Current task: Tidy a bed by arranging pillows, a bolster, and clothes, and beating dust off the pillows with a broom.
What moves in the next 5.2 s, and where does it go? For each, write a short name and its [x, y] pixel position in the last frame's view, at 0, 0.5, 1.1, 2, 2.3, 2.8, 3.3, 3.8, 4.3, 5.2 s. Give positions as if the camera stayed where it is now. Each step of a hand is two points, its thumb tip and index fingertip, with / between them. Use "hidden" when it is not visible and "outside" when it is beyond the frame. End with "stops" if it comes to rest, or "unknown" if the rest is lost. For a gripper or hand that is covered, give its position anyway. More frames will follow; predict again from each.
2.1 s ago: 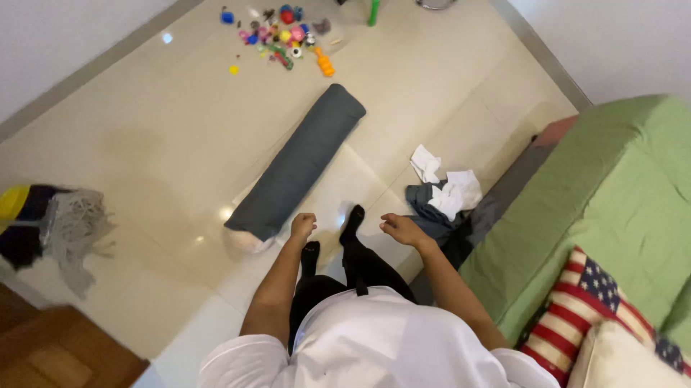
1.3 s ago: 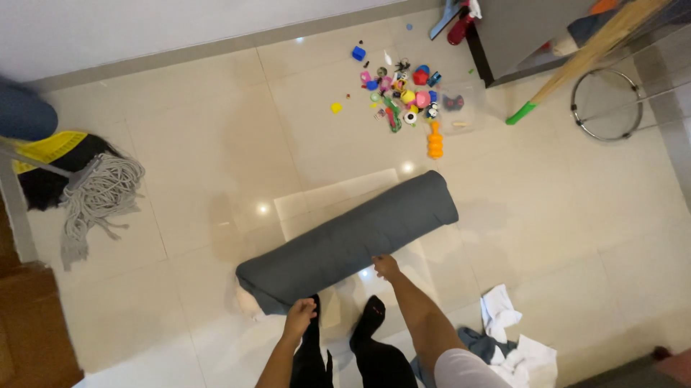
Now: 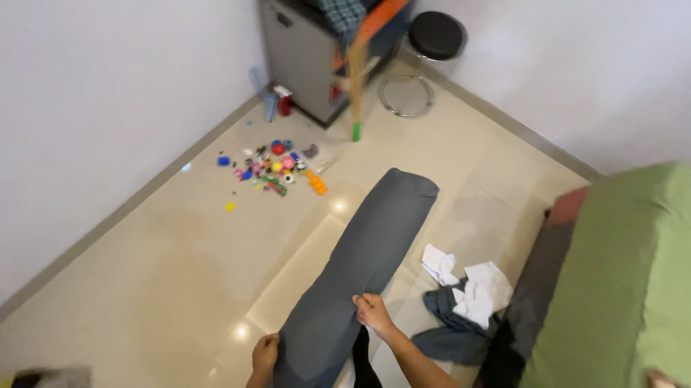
grey bolster: [351, 282] outside hidden hidden outside hidden outside stops
bundle of grey and white clothes: [462, 305] [462, 305] [462, 305] [462, 305] [462, 305] [462, 305] [462, 305] [462, 305] [462, 305] outside
left hand: [280, 326]/[280, 328] [371, 358]/[371, 360] outside outside outside outside outside [456, 370]/[456, 366] [452, 356]/[447, 345] outside/[490, 383]
right hand: [355, 293]/[361, 305] outside unknown

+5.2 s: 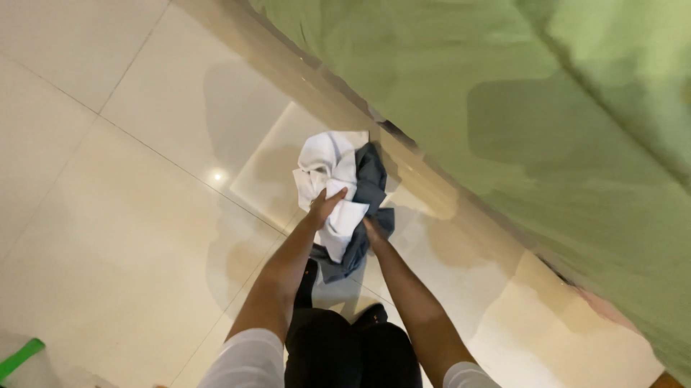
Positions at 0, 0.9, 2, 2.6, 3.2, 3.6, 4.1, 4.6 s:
bundle of grey and white clothes: [345, 203] outside outside stops
stick broom with green handle: [19, 358] [19, 358] [19, 358] [19, 358] [19, 358] outside outside outside
left hand: [344, 192]/[334, 189] outside [489, 167]/[508, 146] outside outside outside outside outside
right hand: [360, 214]/[361, 213] outside [417, 320]/[442, 325] outside outside outside outside outside

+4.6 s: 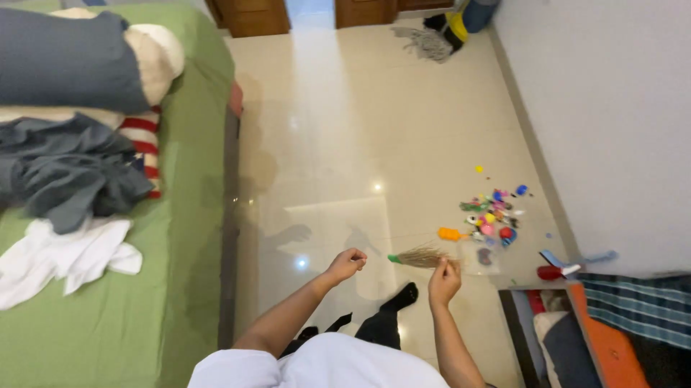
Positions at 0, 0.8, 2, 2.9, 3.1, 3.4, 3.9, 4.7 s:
grey bolster: [65, 61] [65, 61] [12, 21] [47, 201] [73, 231] [56, 238] [55, 248] [132, 286]
stick broom with green handle: [423, 258] [151, 236] [257, 164] [246, 149] [221, 177] [273, 236] [331, 253] [207, 276]
left hand: [364, 263]/[364, 260] [148, 317]/[161, 321] outside outside [26, 229]/[36, 187] [24, 233]/[30, 192] [32, 276]/[35, 235] [97, 244]/[106, 242]
right hand: [444, 260]/[438, 261] outside/[107, 374] [188, 303]/[205, 301] [174, 292]/[190, 279] [160, 286]/[170, 281] [129, 315]/[146, 307] [240, 334]/[244, 341] [212, 362]/[226, 367]

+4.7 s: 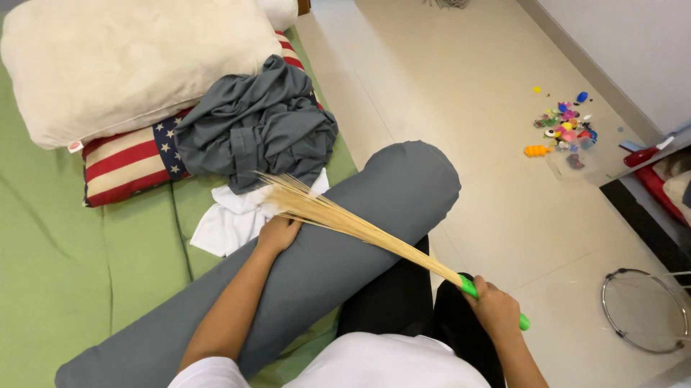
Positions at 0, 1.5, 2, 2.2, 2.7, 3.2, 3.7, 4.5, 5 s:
grey bolster: [292, 275] [251, 132] [255, 110] [258, 125] [269, 158] [313, 186] [340, 202] [343, 221] [343, 213]
stick broom with green handle: [378, 237] [477, 142] [426, 136] [418, 126] [448, 147] [465, 142] [471, 140] [429, 174] [462, 195]
left hand: [304, 214]/[295, 218] [249, 125]/[215, 98] [276, 155]/[257, 122] [230, 147]/[215, 132] [249, 184]/[218, 177] [314, 186]/[295, 189] [343, 234]/[336, 197] [319, 205]/[296, 212] [325, 197]/[321, 195]
right hand: [466, 284]/[480, 285] [466, 226]/[462, 228] [434, 225]/[433, 227] [431, 219]/[429, 220] [437, 216]/[435, 219] [448, 218]/[446, 221] [456, 225]/[453, 229] [462, 250]/[468, 253] [467, 255]/[464, 264]

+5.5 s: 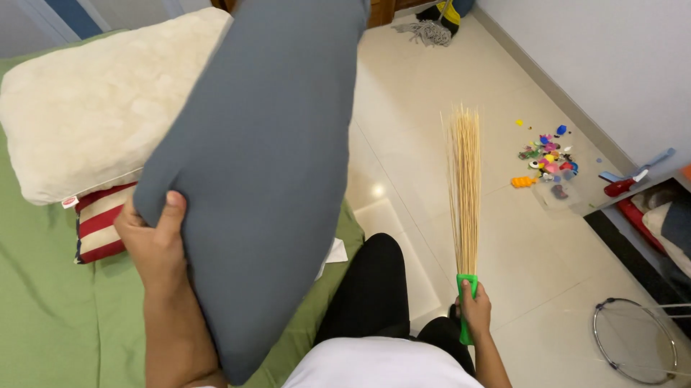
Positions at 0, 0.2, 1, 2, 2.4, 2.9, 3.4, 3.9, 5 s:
grey bolster: [265, 172] [212, 142] [221, 152] [245, 152] [225, 150] [222, 158] [217, 149] [218, 142] [222, 142]
stick broom with green handle: [465, 221] [452, 220] [365, 130] [425, 114] [237, 240] [383, 158] [318, 122] [359, 82] [290, 77]
left hand: [177, 189]/[171, 183] [137, 148]/[133, 150] [227, 276]/[193, 256] [275, 282]/[255, 279] [203, 284]/[201, 285] [254, 278]/[248, 261] [255, 295]/[256, 289] [249, 294]/[246, 293] [250, 292]/[247, 291]
right hand: [464, 281]/[461, 285] [455, 280]/[452, 286] [364, 239]/[365, 242] [387, 235]/[381, 240] [355, 285]/[360, 289] [398, 250]/[395, 252] [325, 234]/[326, 232] [363, 178]/[364, 185] [357, 143]/[368, 142]

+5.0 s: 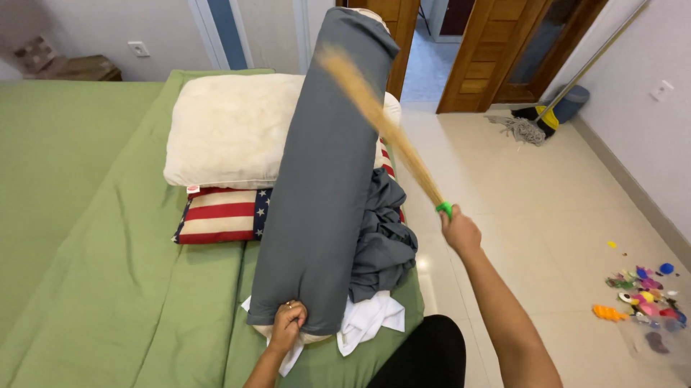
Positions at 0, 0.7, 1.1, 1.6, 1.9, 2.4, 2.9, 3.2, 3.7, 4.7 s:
grey bolster: [322, 178] [319, 174] [316, 174] [313, 164] [326, 164] [325, 172] [296, 159] [237, 143] [273, 180] [295, 194]
stick broom with green handle: [394, 138] [468, 208] [467, 234] [511, 259] [512, 253] [475, 266] [521, 274] [511, 272] [488, 282] [367, 248]
left hand: [299, 322]/[296, 319] [294, 318]/[292, 316] [290, 325]/[297, 320] [261, 236]/[245, 229] [299, 241]/[267, 230] [306, 212]/[294, 210] [255, 137]/[247, 130] [229, 115]/[204, 117] [256, 204]/[234, 181] [229, 302]/[233, 303]
right hand: [439, 210]/[450, 213] [467, 255]/[470, 262] [460, 297]/[456, 302] [485, 321]/[484, 323] [483, 322]/[483, 323] [463, 329]/[462, 330] [494, 342]/[495, 343] [487, 339]/[487, 342] [479, 348]/[479, 350] [361, 339]/[352, 310]

